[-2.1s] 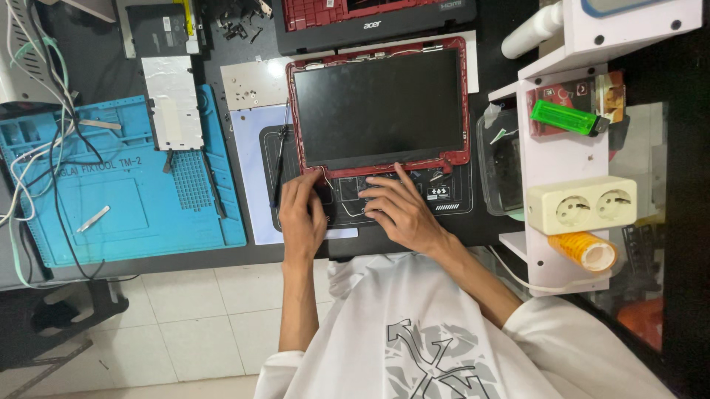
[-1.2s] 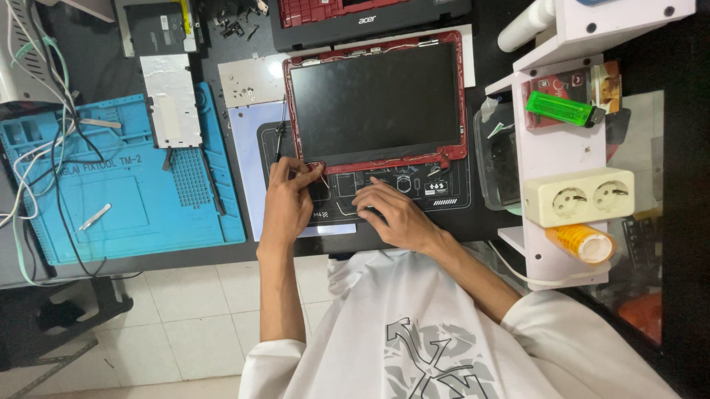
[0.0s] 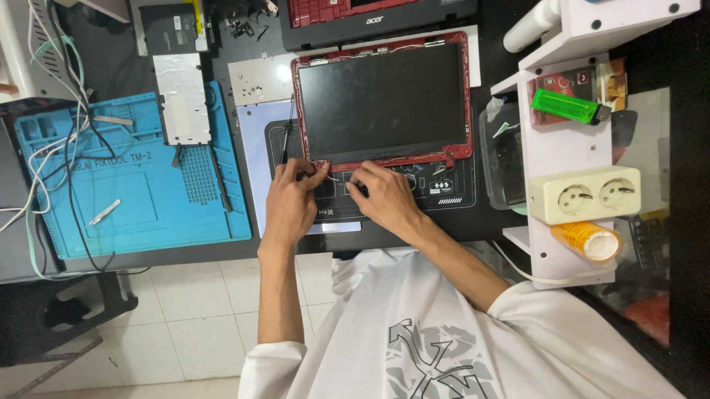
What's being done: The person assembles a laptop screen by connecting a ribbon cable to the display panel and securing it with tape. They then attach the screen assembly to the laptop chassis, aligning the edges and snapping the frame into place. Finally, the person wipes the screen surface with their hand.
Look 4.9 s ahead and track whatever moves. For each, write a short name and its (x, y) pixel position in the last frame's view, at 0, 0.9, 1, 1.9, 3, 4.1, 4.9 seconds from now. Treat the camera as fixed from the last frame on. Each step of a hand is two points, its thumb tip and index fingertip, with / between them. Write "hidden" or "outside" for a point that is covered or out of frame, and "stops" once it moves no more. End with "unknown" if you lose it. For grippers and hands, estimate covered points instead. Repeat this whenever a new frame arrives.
black Acer screen bezel: (375, 17) (375, 17) (375, 17) (375, 17) (375, 17) outside (345, 52)
left hand: (303, 193)/(329, 165) (304, 191)/(328, 165) (305, 192)/(328, 165) (336, 191)/(324, 163) (340, 120)/(331, 112) (323, 32)/(322, 1) (320, 150)/(316, 121)
right hand: (350, 185)/(357, 184) (337, 186)/(342, 181) (340, 183)/(343, 177) (370, 190)/(354, 177) (432, 153)/(441, 162) (433, 152)/(443, 163) (488, 145)/(487, 126)

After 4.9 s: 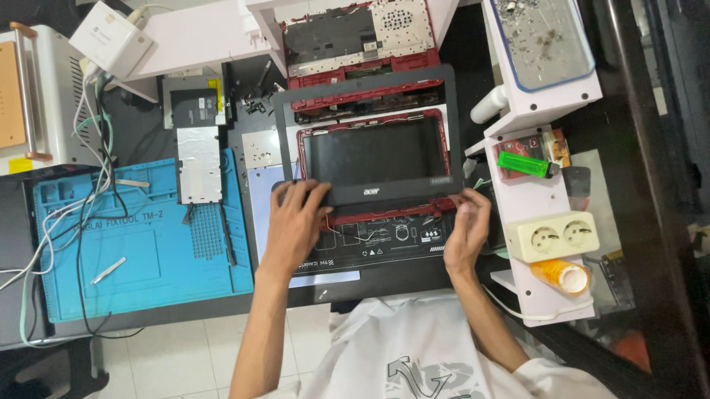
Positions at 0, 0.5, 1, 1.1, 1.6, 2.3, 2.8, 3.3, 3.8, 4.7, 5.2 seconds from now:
black Acer screen bezel: (367, 139) (374, 166) (376, 162) (376, 161) (383, 159) (379, 161) (384, 161) (386, 162) (390, 160) (401, 155) (398, 160)
thin black screwdriver: (291, 213) (291, 213) (291, 213) (291, 213) (291, 213) (293, 205) (322, 196) stops
left hand: (328, 207)/(327, 185) (343, 228)/(342, 207) (343, 224)/(344, 201) (344, 225)/(344, 203) (319, 210)/(308, 196) (286, 218)/(279, 221) (320, 201)/(303, 191) (315, 201)/(301, 188) (318, 197)/(304, 184) (335, 198)/(325, 179) (325, 202)/(315, 185)
right hand: (464, 204)/(462, 189) (447, 201)/(462, 177) (442, 200)/(455, 177) (441, 201)/(453, 177) (435, 195)/(454, 169) (432, 195)/(453, 165) (435, 191)/(457, 164) (440, 191)/(456, 165) (441, 192)/(457, 166) (448, 188)/(465, 163) (454, 187)/(469, 166)

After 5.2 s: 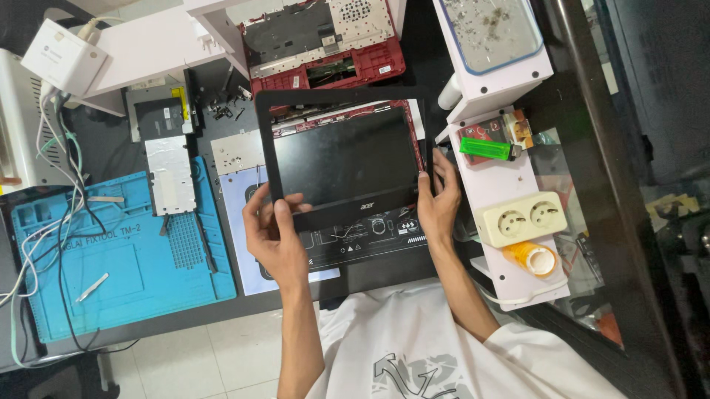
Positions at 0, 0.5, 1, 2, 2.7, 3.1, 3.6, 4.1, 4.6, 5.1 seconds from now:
laptop display panel with red back cover: (345, 160) (345, 160) (345, 160) (346, 167) (325, 187) (326, 190) (328, 196) (327, 202) stops
black Acer screen bezel: (345, 155) (344, 163) (343, 162) (346, 167) (326, 187) (327, 191) (329, 197) (327, 203) stops
left hand: (281, 204)/(270, 188) (282, 208)/(271, 197) (284, 203)/(270, 193) (278, 198)/(268, 191) (226, 197)/(238, 193) (226, 197)/(230, 189) (225, 202)/(232, 193) (222, 211)/(230, 202) (241, 211)/(244, 198) (269, 202)/(267, 194)
right hand: (423, 175)/(436, 151) (414, 177)/(426, 155) (410, 176)/(420, 156) (413, 162)/(422, 145) (412, 175)/(416, 163) (413, 180)/(417, 167) (418, 158)/(416, 148) stops

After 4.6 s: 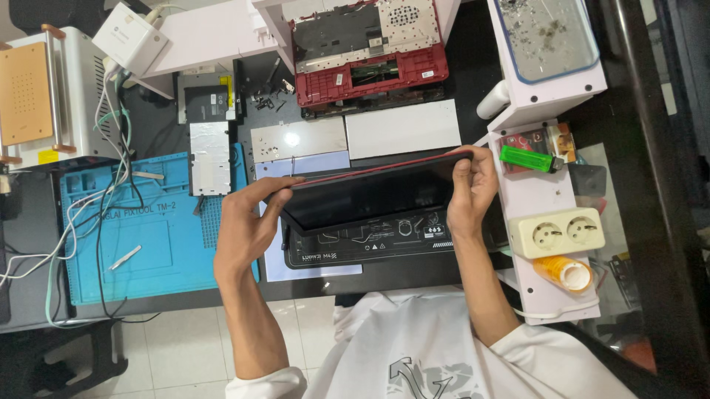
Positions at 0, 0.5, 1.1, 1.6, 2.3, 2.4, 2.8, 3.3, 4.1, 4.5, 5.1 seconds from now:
laptop display panel with red back cover: (368, 193) (372, 192) (373, 191) (377, 190) (390, 184) (392, 183) (387, 184) (388, 185) (379, 190) (375, 190) (405, 188)
black Acer screen bezel: (368, 194) (372, 193) (373, 192) (377, 191) (391, 185) (392, 184) (387, 185) (388, 186) (379, 191) (375, 191) (406, 189)
left hand: (288, 191)/(292, 179) (316, 184)/(314, 177) (339, 181)/(338, 175) (369, 173)/(368, 167) (408, 168)/(393, 169) (414, 166)/(399, 167) (436, 165)/(419, 168) (455, 164)/(435, 163) (479, 165)/(471, 161) (485, 163)/(477, 159) (330, 162)/(327, 151)
right hand: (461, 158)/(458, 152) (463, 159)/(457, 153) (461, 159)/(456, 154) (461, 161)/(456, 156) (464, 160)/(457, 156) (464, 160)/(455, 156) (463, 163)/(456, 157) (462, 161)/(455, 157) (471, 165)/(458, 161) (462, 173)/(450, 171) (493, 172)/(489, 161)

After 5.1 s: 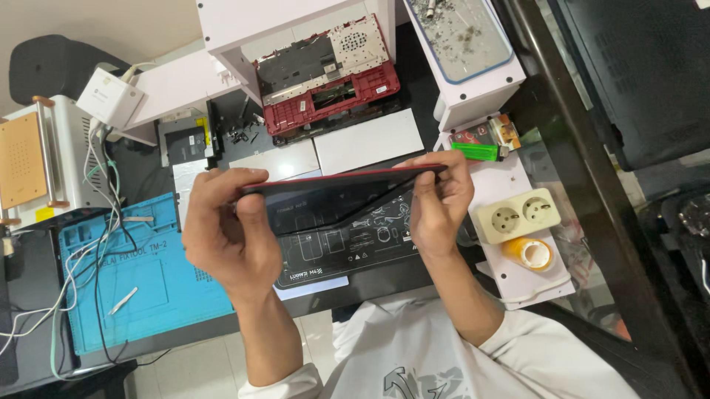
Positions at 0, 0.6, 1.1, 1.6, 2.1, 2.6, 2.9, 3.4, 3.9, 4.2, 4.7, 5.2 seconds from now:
laptop display panel with red back cover: (338, 197) (321, 199) (323, 187) (335, 181) (343, 184) (343, 184) (343, 189) (341, 190) (335, 185) stops
black Acer screen bezel: (338, 198) (321, 200) (323, 188) (335, 182) (343, 185) (343, 185) (343, 190) (341, 191) (335, 186) stops
left hand: (255, 182)/(253, 174) (260, 194)/(260, 184) (305, 182)/(300, 171) (354, 170)/(346, 165) (374, 173)/(357, 173) (401, 168)/(389, 162) (402, 171)/(393, 167) (415, 166)/(394, 168) (415, 163)/(392, 164) (414, 160)/(389, 162) (415, 158)/(390, 160) (404, 168)/(389, 166)
right hand: (422, 173)/(422, 164) (370, 170)/(375, 162) (382, 163)/(387, 156) (387, 165)/(392, 158) (403, 168)/(414, 156) (403, 171)/(415, 161) (401, 172)/(411, 162) (400, 171)/(406, 164) (395, 173)/(400, 173) (394, 178)/(396, 172) (393, 189)/(398, 180) (394, 187)/(395, 177)

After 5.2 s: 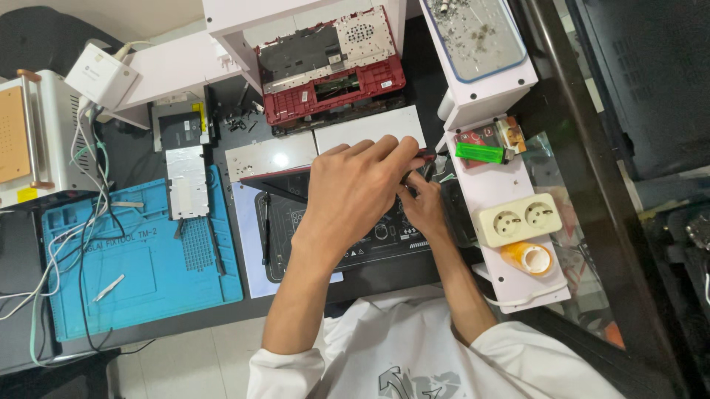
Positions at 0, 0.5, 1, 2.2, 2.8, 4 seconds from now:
laptop display panel with red back cover: (336, 177) (345, 171) (344, 162) (315, 228) (312, 211) (327, 203)
black Acer screen bezel: (336, 178) (345, 172) (344, 163) (315, 229) (312, 212) (327, 205)
left hand: (415, 165)/(400, 162) (332, 167)/(320, 159) (271, 178)/(282, 161) (262, 229)/(252, 226) (199, 180)/(208, 177) (304, 194)/(292, 188)
right hand: (396, 183)/(398, 173) (393, 182)/(393, 173) (396, 179)/(398, 168) (401, 206)/(405, 186) (403, 199)/(408, 191) (409, 181)/(411, 171)

